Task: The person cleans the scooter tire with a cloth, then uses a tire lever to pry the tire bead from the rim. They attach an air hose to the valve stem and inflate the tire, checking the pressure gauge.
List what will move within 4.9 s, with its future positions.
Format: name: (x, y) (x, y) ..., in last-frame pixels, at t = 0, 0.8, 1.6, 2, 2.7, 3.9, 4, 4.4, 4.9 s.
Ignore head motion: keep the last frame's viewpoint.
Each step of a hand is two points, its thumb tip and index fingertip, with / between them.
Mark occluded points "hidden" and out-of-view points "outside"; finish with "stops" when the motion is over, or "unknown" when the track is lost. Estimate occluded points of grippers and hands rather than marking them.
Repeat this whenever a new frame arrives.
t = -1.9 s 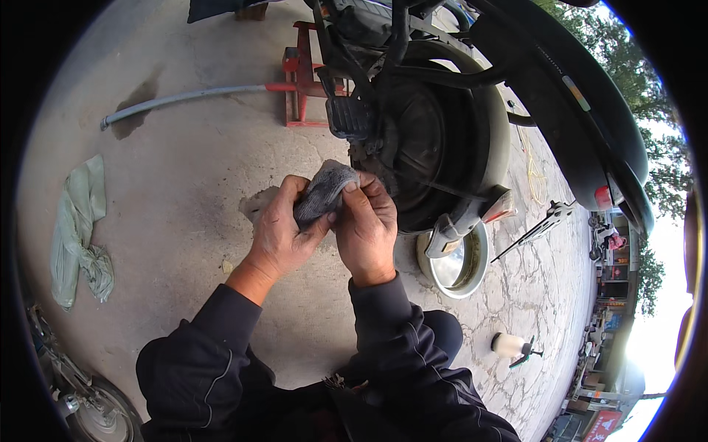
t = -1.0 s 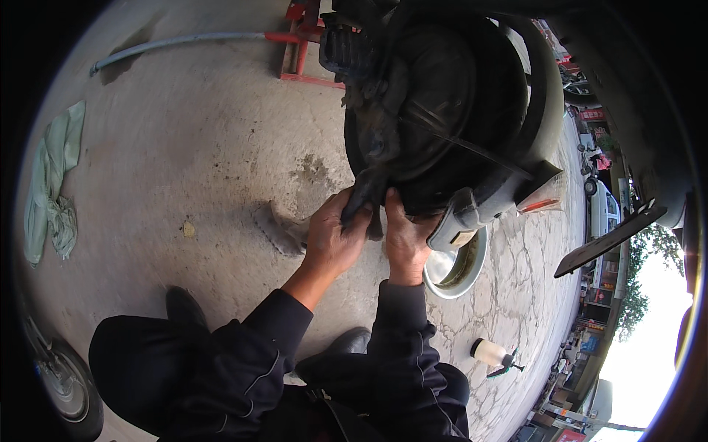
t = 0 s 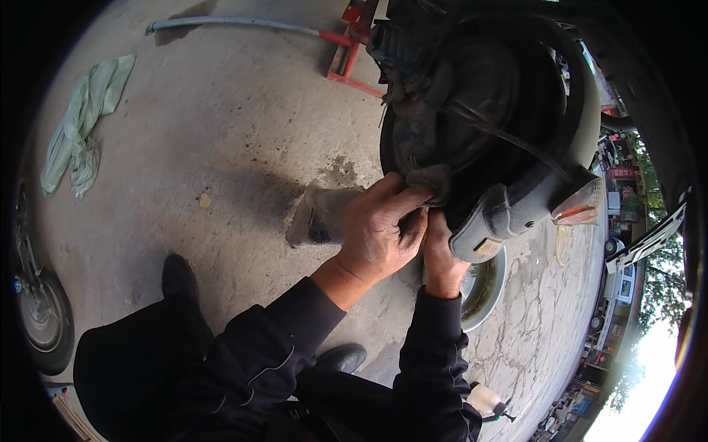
gray cleaning cloth: (418, 188) (399, 208) (405, 205) (403, 208) (403, 202) (394, 224) (397, 225) (321, 216) (393, 210)
left hand: (427, 208)/(432, 191) (409, 201)/(422, 184) (416, 205)/(417, 195) (416, 219)/(421, 192) (415, 204)/(419, 187) (402, 194)/(401, 179) (406, 199)/(401, 190) (414, 212)/(414, 194) (416, 215)/(406, 199)
right hand: (426, 212)/(455, 185) (429, 203)/(438, 195) (430, 207)/(458, 189) (431, 207)/(464, 186) (431, 201)/(458, 184) (434, 195)/(458, 187) (436, 197)/(458, 190) (435, 201)/(466, 186) (425, 204)/(470, 182)

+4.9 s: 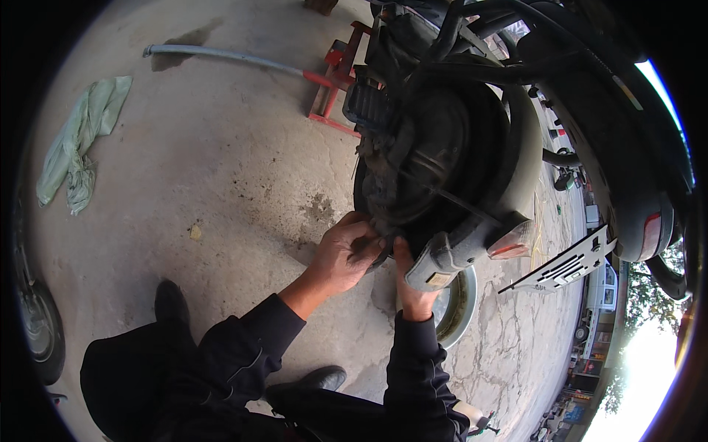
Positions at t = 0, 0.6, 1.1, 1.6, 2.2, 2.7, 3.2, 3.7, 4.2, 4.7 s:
gray cleaning cloth: (365, 248) (374, 245) (368, 246) (310, 247) (368, 242) (371, 248) (361, 224) (355, 240) (358, 230) (346, 246)
left hand: (385, 251)/(376, 238) (380, 234)/(376, 226) (378, 245)/(378, 238) (373, 235)/(371, 216) (380, 248)/(380, 226) (376, 242)/(380, 232) (367, 218)/(361, 215) (366, 235)/(365, 224) (367, 224)/(354, 220) (363, 201)/(353, 203)
right hand: (393, 242)/(431, 221) (389, 244)/(422, 224) (395, 241)/(433, 223) (394, 240)/(408, 229) (392, 240)/(408, 231) (386, 241)/(403, 227) (387, 238)/(397, 234) (388, 234)/(406, 223) (379, 234)/(389, 221) (390, 237)/(412, 228)

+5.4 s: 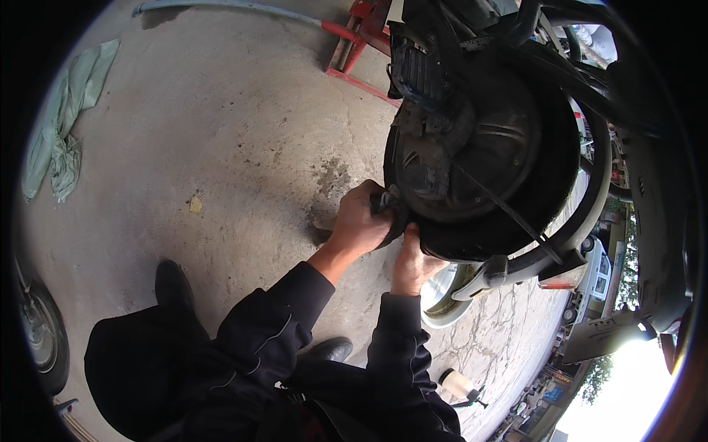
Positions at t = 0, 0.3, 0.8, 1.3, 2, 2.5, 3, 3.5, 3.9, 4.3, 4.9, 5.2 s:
gray cleaning cloth: (387, 210) (385, 191) (383, 197) (391, 212) (385, 207) (397, 225) (389, 202) (399, 224) (387, 193) (391, 218) (387, 186) (390, 206)
left hand: (394, 209)/(383, 198) (394, 191)/(383, 185) (394, 197)/(383, 189) (398, 208)/(387, 200) (395, 197)/(382, 196) (401, 204)/(387, 199) (396, 188)/(381, 189) (404, 203)/(389, 200) (394, 182)/(382, 180) (409, 219)/(390, 206) (391, 174)/(380, 170) (399, 191)/(383, 187)
right hand: (410, 223)/(433, 210) (434, 235)/(462, 215) (395, 225)/(433, 213) (415, 229)/(437, 213) (401, 222)/(435, 209) (422, 228)/(445, 214) (414, 229)/(458, 220) (422, 227)/(443, 213) (427, 233)/(464, 222) (415, 223)/(432, 215) (429, 234)/(464, 219) (414, 227)/(445, 215)

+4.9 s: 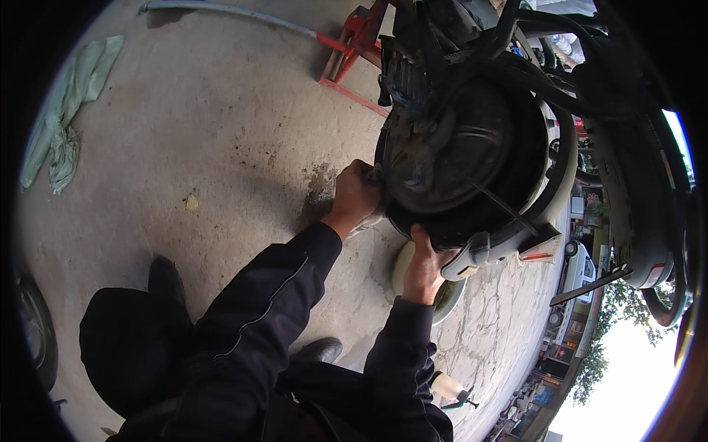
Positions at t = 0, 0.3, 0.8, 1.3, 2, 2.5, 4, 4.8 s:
gray cleaning cloth: (375, 188) (378, 205) (386, 220) (372, 179) (385, 212) (376, 189) (366, 197) (374, 183)
left hand: (379, 177)/(368, 173) (386, 191)/(372, 188) (386, 211)/(375, 200) (374, 176)/(368, 171) (390, 208)/(378, 200) (382, 186)/(374, 178) (375, 183)/(367, 182) (378, 177)/(369, 173)
right hand: (416, 228)/(447, 215) (401, 222)/(429, 212) (411, 223)/(424, 213) (414, 227)/(445, 216) (406, 223)/(422, 208) (410, 224)/(428, 213) (411, 219)/(446, 214) (414, 226)/(434, 211)

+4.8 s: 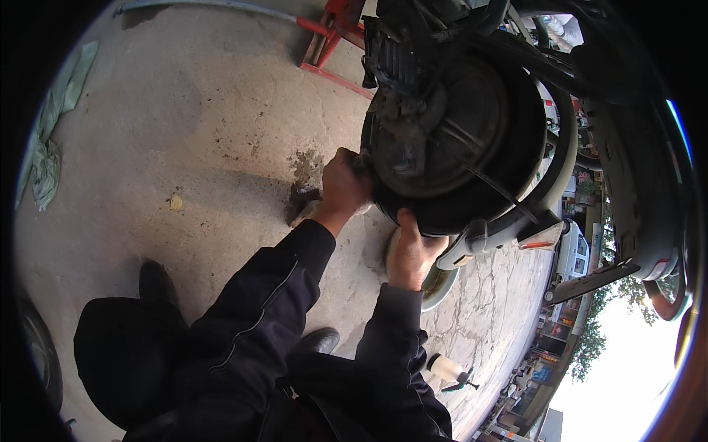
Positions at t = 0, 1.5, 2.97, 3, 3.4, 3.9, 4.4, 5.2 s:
gray cleaning cloth: (362, 168) (364, 182) (364, 167) (360, 162) (355, 148) (363, 165) (280, 154) (222, 101)
left hand: (366, 162)/(356, 158) (368, 174)/(354, 171) (368, 170)/(358, 164) (366, 165)/(357, 160) (364, 150)/(351, 147) (366, 170)/(354, 163) (271, 128)/(259, 128) (220, 63)/(211, 60)
right hand: (405, 211)/(426, 195) (389, 207)/(425, 196) (414, 214)/(428, 203) (416, 214)/(430, 204) (393, 213)/(429, 205) (408, 215)/(423, 204) (440, 211)/(476, 206) (399, 211)/(448, 205)

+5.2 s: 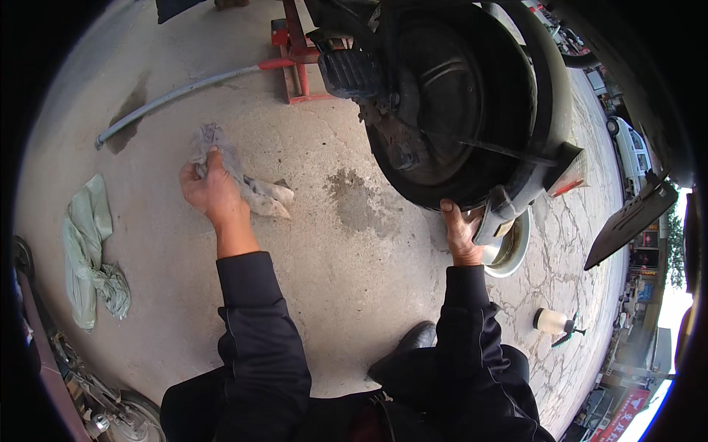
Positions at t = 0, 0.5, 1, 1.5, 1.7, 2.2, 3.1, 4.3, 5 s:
gray cleaning cloth: (234, 175) (253, 192) (312, 202) (382, 231) (409, 236) (437, 234) (433, 231) (361, 236) (437, 255)
black scooter wheel with tire: (442, 108) (440, 107) (446, 111) (447, 108) (443, 112) (442, 127) (444, 110) (448, 110) (437, 108)
left hand: (212, 148)/(204, 148) (273, 182)/(259, 175) (331, 204)/(316, 193) (396, 229)/(382, 207) (412, 224)/(403, 206) (433, 228)/(411, 185) (433, 227)/(430, 183) (437, 227)/(438, 185) (439, 226)/(437, 180)
right hand: (433, 198)/(478, 169) (420, 200)/(445, 176) (433, 199)/(453, 181) (448, 195)/(461, 180) (448, 194)/(457, 181) (447, 192)/(456, 183) (443, 200)/(453, 178) (440, 204)/(449, 182) (438, 197)/(448, 179)

